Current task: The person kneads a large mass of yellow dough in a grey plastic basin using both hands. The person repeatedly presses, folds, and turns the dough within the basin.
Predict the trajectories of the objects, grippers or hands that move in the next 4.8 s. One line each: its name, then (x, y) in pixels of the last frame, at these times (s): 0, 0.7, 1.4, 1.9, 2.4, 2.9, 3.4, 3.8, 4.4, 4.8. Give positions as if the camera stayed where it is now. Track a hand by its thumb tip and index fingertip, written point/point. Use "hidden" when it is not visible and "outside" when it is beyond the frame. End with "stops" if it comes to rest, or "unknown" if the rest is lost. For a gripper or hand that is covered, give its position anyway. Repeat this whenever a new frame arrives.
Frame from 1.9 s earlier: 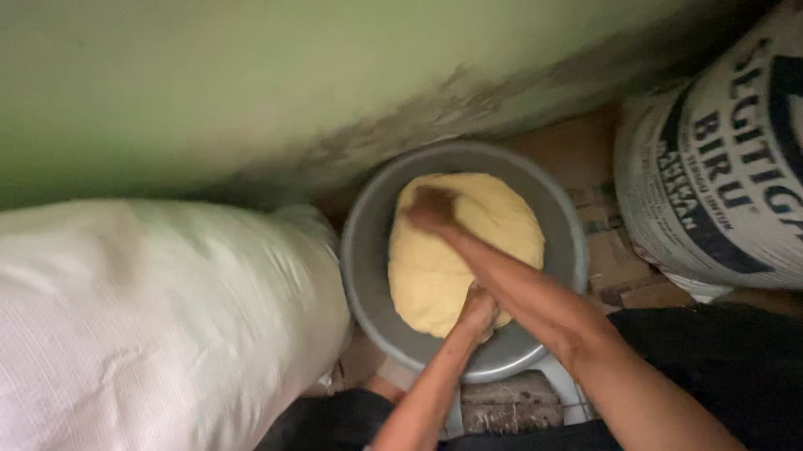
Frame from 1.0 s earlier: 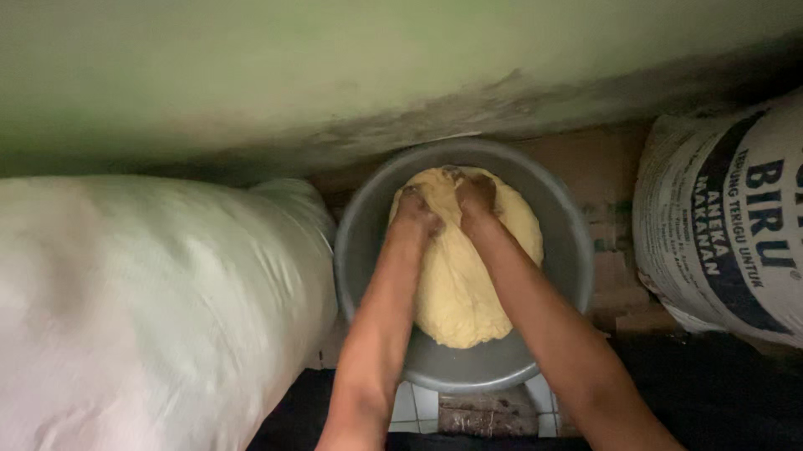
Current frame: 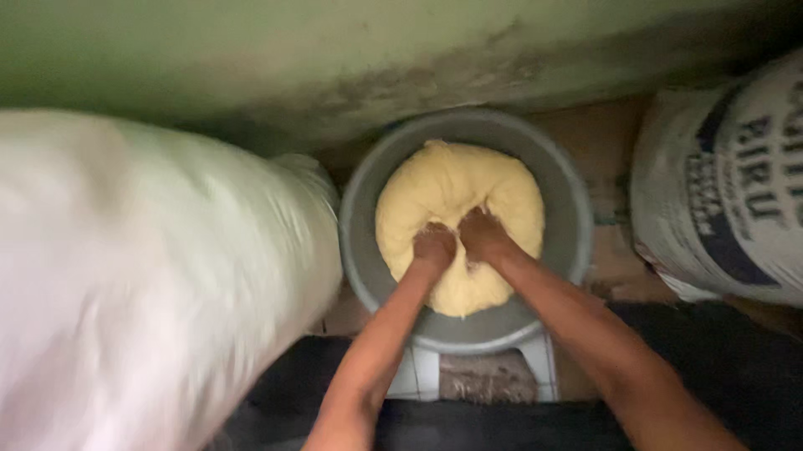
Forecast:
large mass of yellow dough: (459, 225) (461, 232) (461, 245) (458, 228) (460, 233) (459, 235) (461, 231) (462, 237) (461, 226) (463, 246)
left hand: (445, 237)/(440, 232) (420, 174)/(416, 170) (447, 318)/(445, 298) (449, 247)/(447, 239) (415, 200)/(419, 197) (432, 223)/(427, 216) (456, 256)/(452, 245) (442, 283)/(442, 274) (502, 273)/(497, 258) (421, 264)/(427, 261)
right hand: (474, 259)/(468, 228) (449, 169)/(448, 170) (495, 313)/(492, 302) (479, 263)/(474, 244) (429, 189)/(444, 175) (464, 221)/(470, 206) (482, 262)/(476, 248) (488, 293)/(486, 269) (426, 208)/(427, 195) (495, 227)/(488, 222)

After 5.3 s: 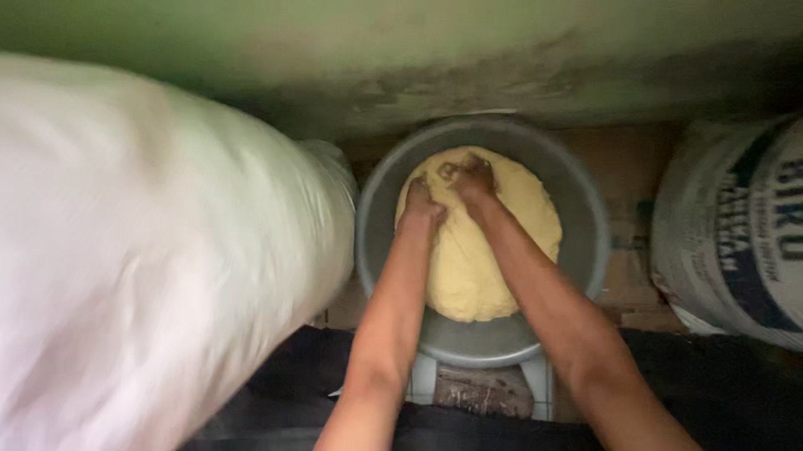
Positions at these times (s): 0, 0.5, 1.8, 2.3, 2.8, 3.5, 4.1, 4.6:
large mass of yellow dough: (478, 233) (482, 255) (475, 249) (478, 248) (483, 251) (476, 252) (476, 240) (476, 253)
left hand: (437, 191)/(438, 189) (457, 331)/(456, 319) (414, 239)/(429, 229) (413, 233)/(426, 224) (474, 315)/(473, 300) (440, 290)/(443, 275) (422, 197)/(431, 193) (440, 232)/(445, 234)
right hand: (458, 190)/(457, 181) (523, 319)/(512, 303) (403, 229)/(410, 208) (404, 239)/(409, 210) (521, 306)/(515, 296) (496, 291)/(501, 268) (426, 197)/(443, 181) (462, 242)/(468, 229)

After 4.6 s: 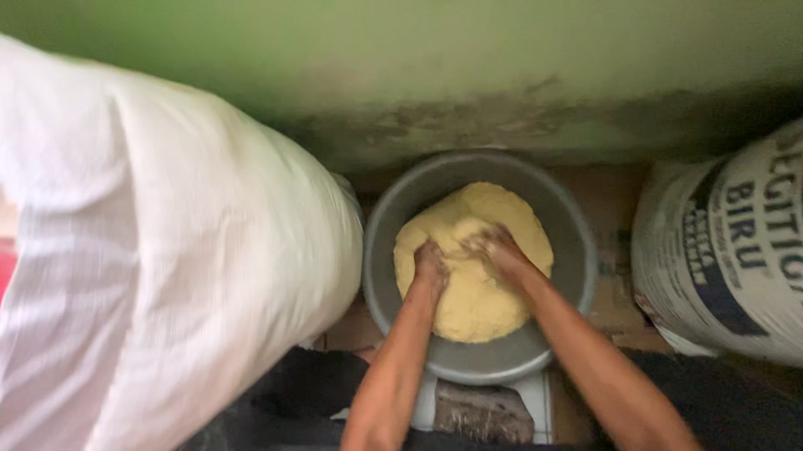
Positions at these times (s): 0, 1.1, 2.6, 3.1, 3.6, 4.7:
large mass of yellow dough: (474, 261) (489, 267) (472, 263) (474, 260) (471, 264) (474, 282)
left hand: (441, 241)/(445, 244) (449, 312)/(452, 301) (459, 280)/(458, 274) (443, 216)/(445, 219) (453, 243)/(445, 244) (425, 356)/(424, 345)
right hand: (462, 249)/(467, 237) (528, 308)/(517, 298) (483, 297)/(485, 277) (503, 254)/(505, 246) (510, 274)/(508, 261) (535, 333)/(525, 323)

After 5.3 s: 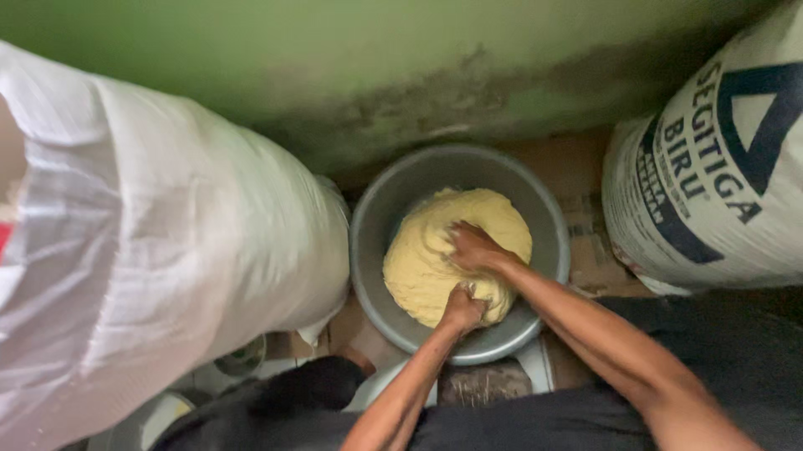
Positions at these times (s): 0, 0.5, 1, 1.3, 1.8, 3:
large mass of yellow dough: (457, 257) (455, 255) (454, 257) (452, 252) (444, 269) (442, 258)
left hand: (483, 300)/(475, 288) (465, 196)/(460, 200) (442, 291)/(442, 277) (439, 275)/(439, 267) (424, 315)/(424, 307) (448, 304)/(430, 292)
right hand: (448, 257)/(451, 231) (498, 203)/(493, 205) (487, 301)/(489, 294) (463, 294)/(462, 278) (495, 302)/(496, 289) (452, 260)/(474, 235)

